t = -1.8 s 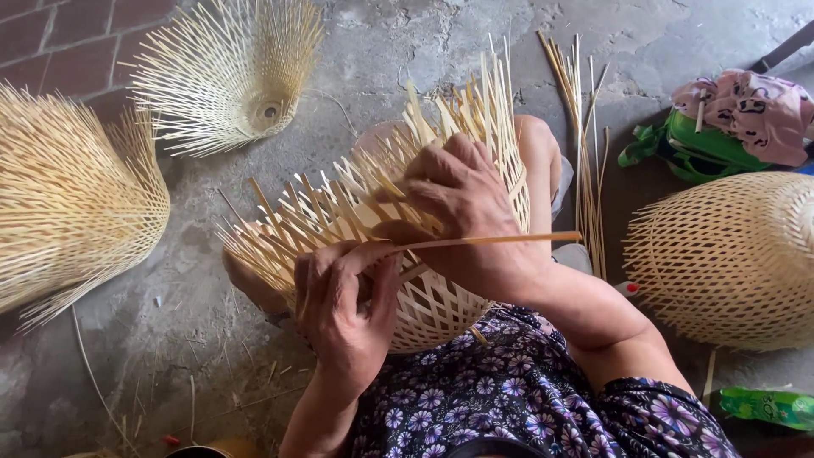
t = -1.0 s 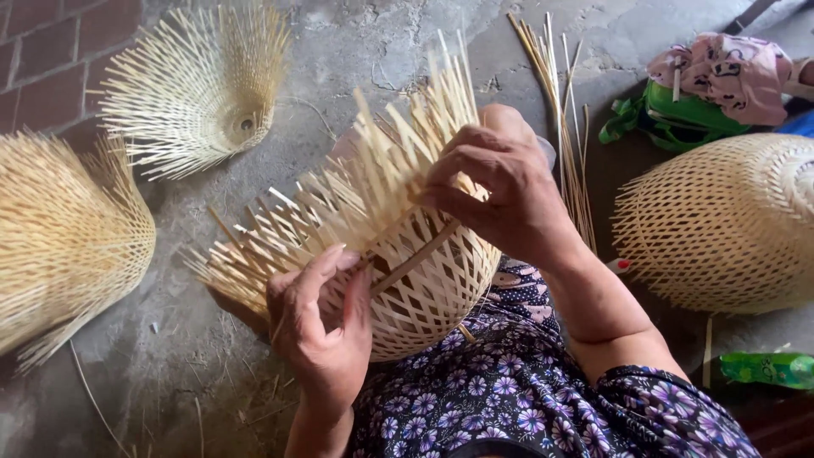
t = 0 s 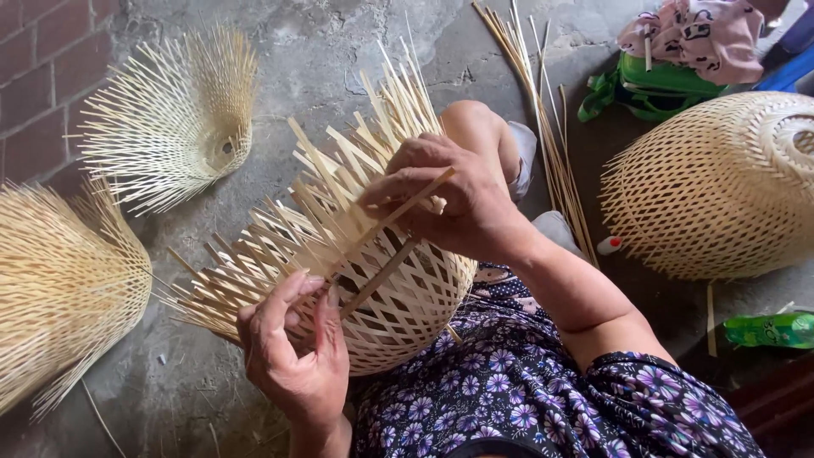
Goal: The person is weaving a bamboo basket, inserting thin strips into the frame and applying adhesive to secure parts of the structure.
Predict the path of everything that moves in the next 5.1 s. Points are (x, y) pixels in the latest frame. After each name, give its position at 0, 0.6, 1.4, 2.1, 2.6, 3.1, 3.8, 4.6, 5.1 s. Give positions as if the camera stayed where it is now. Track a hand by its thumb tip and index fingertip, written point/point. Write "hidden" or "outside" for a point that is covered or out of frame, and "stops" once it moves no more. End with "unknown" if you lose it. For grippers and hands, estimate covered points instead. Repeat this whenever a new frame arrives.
short thin bamboo strip: (388, 220) (400, 220) (385, 215) (390, 212) (384, 213) (376, 214) (379, 220) (389, 232) (374, 233)
left hand: (328, 288)/(298, 273) (338, 288)/(305, 274) (334, 285)/(300, 275) (331, 287)/(296, 280) (326, 288)/(291, 283) (320, 291)/(285, 286) (319, 294)/(287, 289) (325, 293)/(296, 286) (329, 294)/(298, 287)
right hand: (381, 218)/(366, 196) (374, 181)/(381, 168) (448, 240)/(447, 150) (452, 264)/(448, 174) (464, 250)/(451, 178) (463, 258)/(453, 187) (428, 228)/(419, 191) (349, 239)/(350, 205) (411, 244)/(403, 224)

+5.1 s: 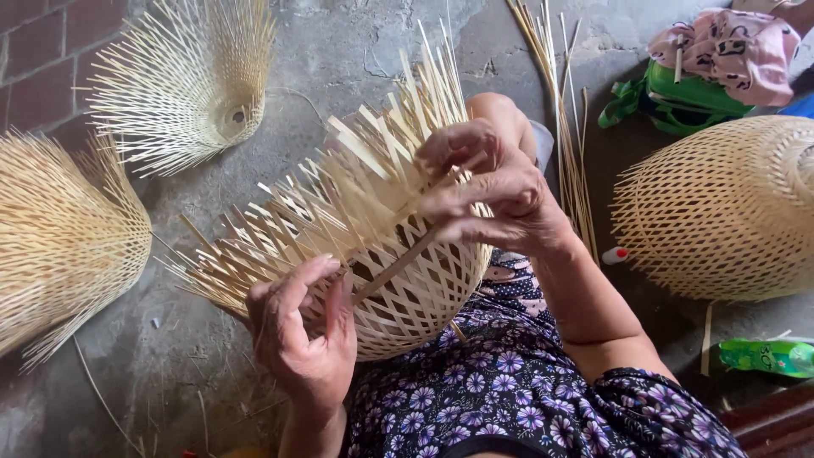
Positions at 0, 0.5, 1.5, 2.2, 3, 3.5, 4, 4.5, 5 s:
short thin bamboo strip: (401, 214) (399, 209) (347, 247) (382, 237) (383, 246) (375, 245) (384, 230) stops
left hand: (346, 274)/(318, 263) (347, 274)/(320, 268) (234, 311)/(197, 305) (370, 299)/(321, 283) (354, 276)/(315, 264) (359, 273)/(313, 261) (358, 271)/(318, 256) stops
right hand: (442, 226)/(434, 206) (422, 181)/(437, 168) (485, 146)/(481, 106) (380, 238)/(370, 206) (345, 254)/(352, 199) (405, 235)/(415, 226) (408, 208)/(422, 200) (413, 270)/(405, 249) (408, 293)/(374, 236)

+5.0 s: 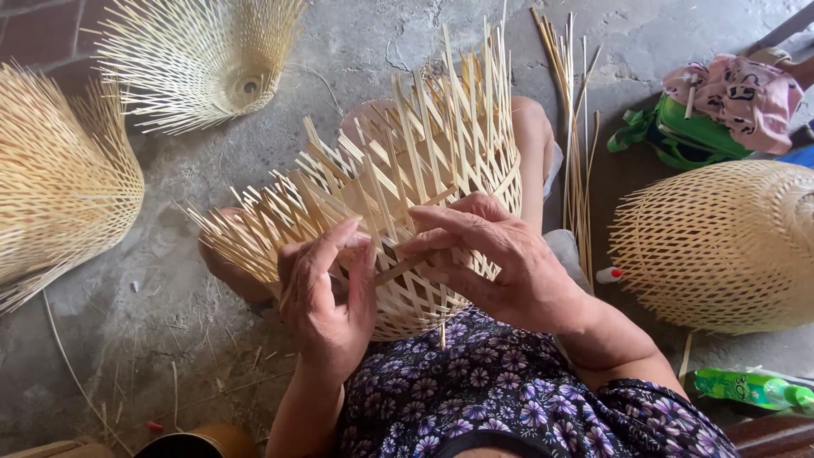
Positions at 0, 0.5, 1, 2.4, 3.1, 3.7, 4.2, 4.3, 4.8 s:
unfinished open-weave bamboo basket: (388, 219) (390, 219) (386, 229) (372, 230) (377, 218) (369, 223) (368, 220) (366, 220) (376, 216)
short thin bamboo strip: (417, 212) (386, 223) (368, 230) (345, 257) (343, 252) (339, 246) (329, 257) (326, 257) (330, 268)
left hand: (372, 245)/(350, 222) (376, 248)/(353, 227) (381, 248)/(343, 231) (360, 259)/(324, 247) (349, 259)/(325, 253) (343, 254)/(315, 243) (340, 274)/(284, 265) (335, 272)/(281, 261) (327, 264)/(312, 264)
right hand: (430, 273)/(412, 209) (397, 227)/(390, 199) (371, 227)/(372, 199) (338, 249)/(335, 226) (330, 243)/(357, 223) (336, 258)/(330, 234) (332, 240)/(328, 215) (328, 244)/(301, 198) (306, 221)/(327, 225)

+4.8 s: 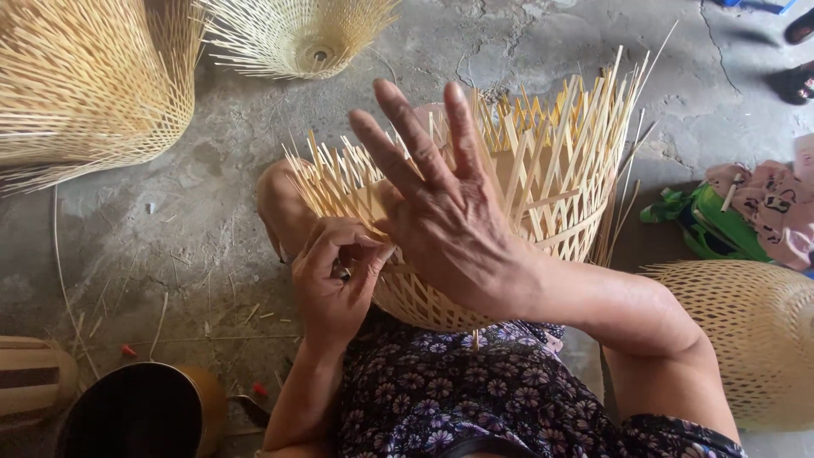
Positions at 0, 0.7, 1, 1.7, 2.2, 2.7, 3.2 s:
unfinished open-weave bamboo basket: (455, 214) (450, 211) (446, 207) (465, 212) (467, 214) (476, 223) (474, 229)
short thin bamboo strip: (394, 249) hidden hidden (462, 222) (456, 229) (464, 233) (524, 257)
left hand: (389, 245)/(374, 240) (281, 228)/(269, 213) (301, 232)/(287, 195) (361, 241)/(335, 224) (425, 251)/(385, 214) (453, 247)/(441, 235) (450, 248)/(438, 235)
right hand: (392, 197)/(408, 207) (698, 143)/(728, 109) (627, 159)/(598, 135) (565, 220)/(583, 184) (489, 218)/(520, 220) (468, 223)/(487, 169) (563, 204)/(551, 220)

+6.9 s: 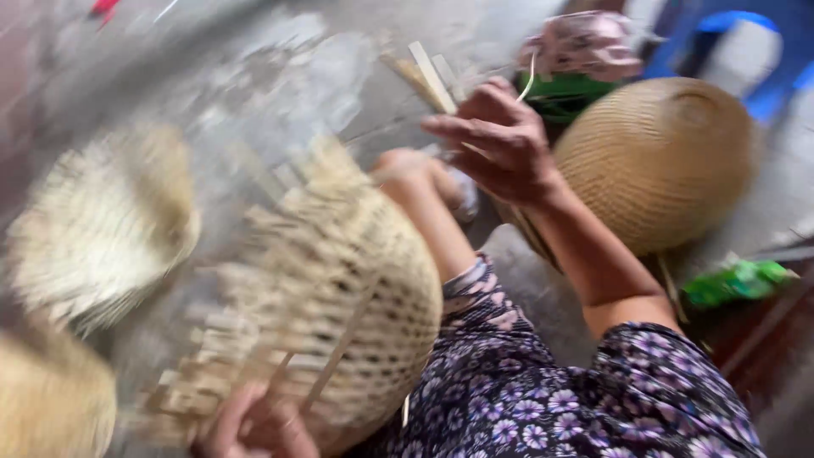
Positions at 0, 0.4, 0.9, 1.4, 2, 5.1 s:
unfinished open-weave bamboo basket: (318, 312) (280, 355) (267, 359) (267, 366) (268, 366) hidden
long thin bamboo strip: (527, 84) (438, 180) (406, 221) (418, 224) (401, 220) hidden
left hand: (280, 402)/(249, 393) (274, 418)/(276, 405) (303, 393)/(240, 398) (307, 392)/(239, 400) (312, 391)/(241, 401) unknown
right hand: (440, 155)/(429, 120) (382, 284)/(359, 260) (327, 337)/(317, 313) (324, 318)/(323, 298) (319, 321)/(317, 300) (547, 242)/(569, 240)

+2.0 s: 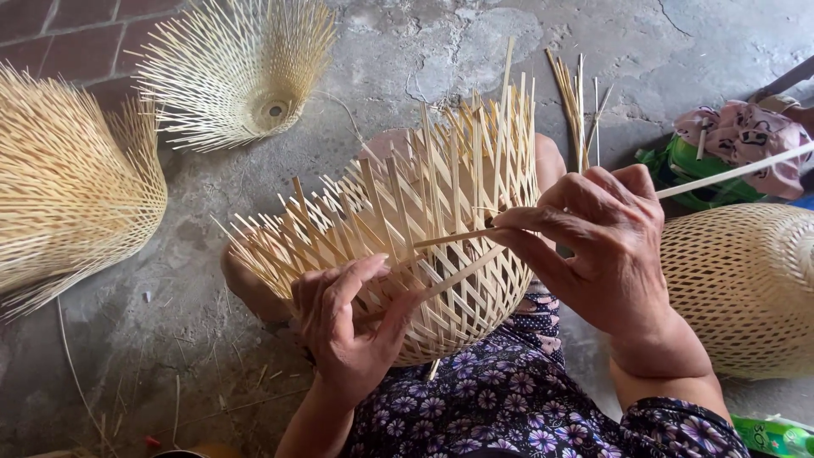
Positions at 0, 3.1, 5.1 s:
unfinished open-weave bamboo basket: (404, 248) hidden (428, 191)
long thin bamboo strip: (661, 193) hidden (496, 137)
small glue bottle with red cap: hidden (616, 309) (599, 201)
right hand: (490, 238)/(498, 218) (603, 299)/(624, 310) (587, 228)/(589, 165)

